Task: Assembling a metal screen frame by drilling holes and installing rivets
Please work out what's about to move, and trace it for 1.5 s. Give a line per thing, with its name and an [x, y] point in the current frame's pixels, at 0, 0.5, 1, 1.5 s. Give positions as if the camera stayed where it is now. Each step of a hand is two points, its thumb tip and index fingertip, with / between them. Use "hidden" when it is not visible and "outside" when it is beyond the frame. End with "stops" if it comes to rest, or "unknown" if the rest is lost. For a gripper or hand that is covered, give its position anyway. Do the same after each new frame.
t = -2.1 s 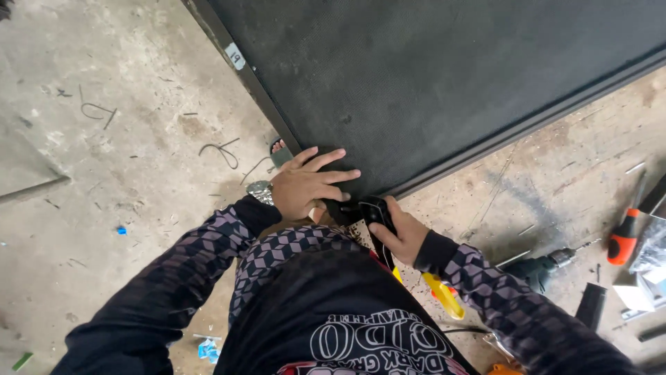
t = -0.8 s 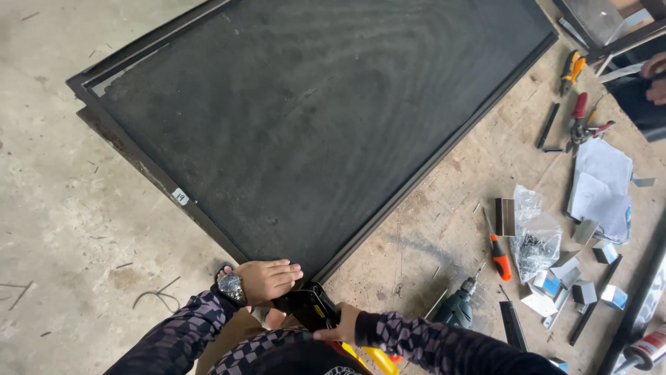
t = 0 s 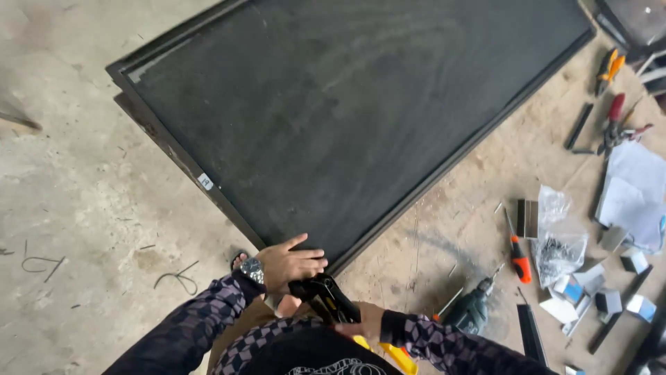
yellow-handled rivet gun: [349, 318] [357, 309] [337, 311] [372, 292]
left hand: [306, 297]/[324, 272] [310, 291]/[326, 272] [300, 290]/[322, 271] [283, 262]/[298, 256]
right hand: [336, 328]/[334, 320] [361, 327]/[345, 316] [322, 327]/[332, 311] [361, 314]/[373, 297]

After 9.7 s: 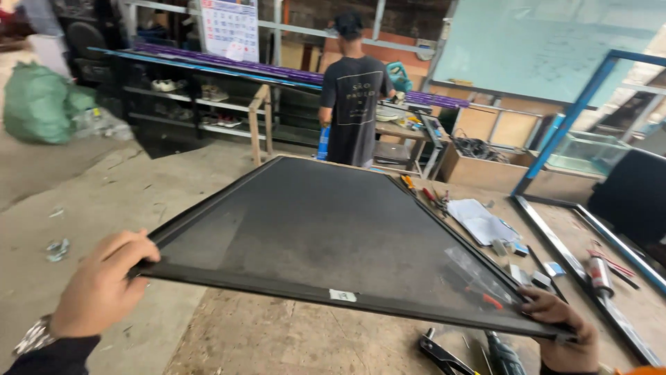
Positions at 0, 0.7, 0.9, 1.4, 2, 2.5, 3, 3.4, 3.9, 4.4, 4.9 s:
dark metal screen frame: [338, 229] [333, 241] [340, 235] [331, 234] [333, 233] [330, 234] [324, 240] [327, 241] stops
black mesh sheet: [338, 229] [333, 241] [340, 235] [331, 234] [333, 233] [330, 234] [324, 240] [327, 241] stops
left hand: [130, 276]/[152, 261] [150, 275]/[161, 262] [135, 284]/[166, 267] [131, 287]/[148, 274] [148, 277]/[145, 279] [140, 272]/[148, 278] [123, 282]/[131, 286] [131, 284]/[137, 295] [148, 283]/[142, 294] [159, 279]/[143, 299] [153, 287]/[142, 295]
right hand: [541, 334]/[536, 319] [496, 316]/[501, 288] [538, 341]/[549, 313] [525, 332]/[544, 334] [526, 331]/[547, 333] [529, 348]/[528, 322] [503, 327]/[515, 329] [510, 335]/[516, 339] [517, 336]/[518, 338] [519, 333]/[521, 340] [523, 341]/[519, 337]

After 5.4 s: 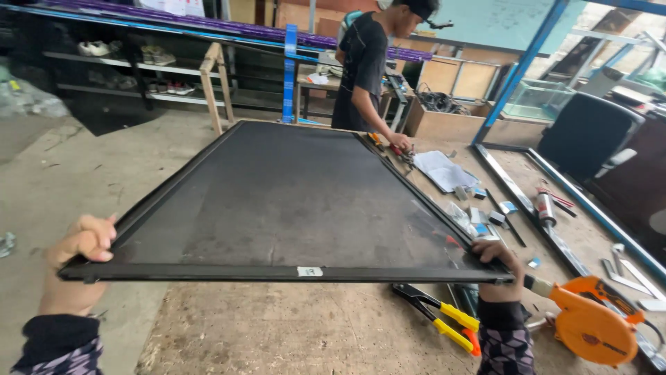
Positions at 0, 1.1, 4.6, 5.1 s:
dark metal screen frame: [302, 193] [293, 241] [291, 250] [277, 246]
black mesh sheet: [302, 193] [289, 241] [297, 263] [297, 263]
dark green electric drill: [465, 297] [465, 297] hidden [230, 312]
left hand: [117, 252]/[100, 264] [110, 311]/[106, 317] outside outside/[173, 354]
right hand: [474, 256]/[485, 265] outside/[431, 341] unknown

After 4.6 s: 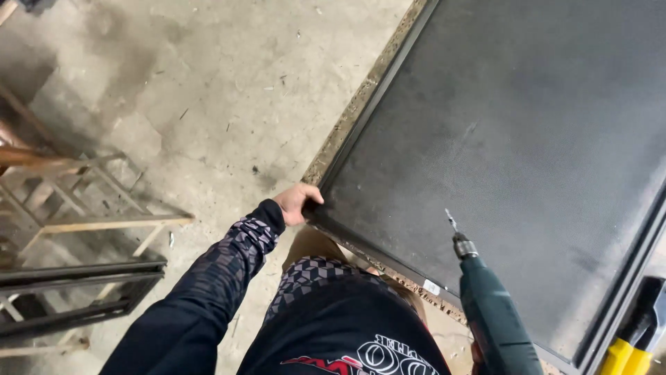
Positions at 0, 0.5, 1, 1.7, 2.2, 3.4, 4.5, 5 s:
dark metal screen frame: [510, 146] [500, 139] [478, 138] [457, 152] [449, 155] [445, 151] [480, 153] [471, 155]
dark green electric drill: hidden [450, 292] [410, 275] [341, 246] [335, 246] [324, 249] [348, 264] [334, 256]
left hand: [322, 204]/[328, 204] [325, 216]/[335, 189] [327, 203]/[354, 201] [329, 205]/[352, 181] [336, 215]/[353, 194] [335, 217]/[346, 198] [339, 218]/[333, 211] [340, 219]/[334, 212]

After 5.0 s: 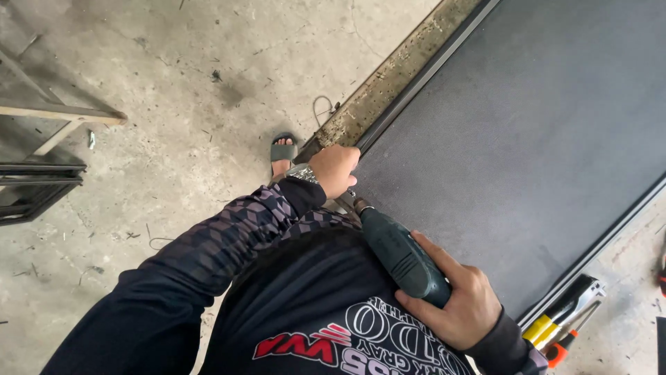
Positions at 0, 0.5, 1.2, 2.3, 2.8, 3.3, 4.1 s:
dark metal screen frame: [526, 151] [524, 147] [514, 131] [522, 125] [514, 131] stops
dark green electric drill: [403, 257] [398, 257] [407, 252] [396, 277] stops
left hand: [352, 178]/[348, 170] [352, 177]/[349, 171] [353, 178]/[348, 172] [347, 185]/[352, 191] [344, 178]/[355, 172] stops
right hand: [400, 297]/[414, 235] [393, 294]/[407, 232] [407, 297]/[419, 230] [399, 312]/[408, 271] [404, 309]/[415, 265] [399, 307]/[413, 262] [400, 307]/[410, 264]

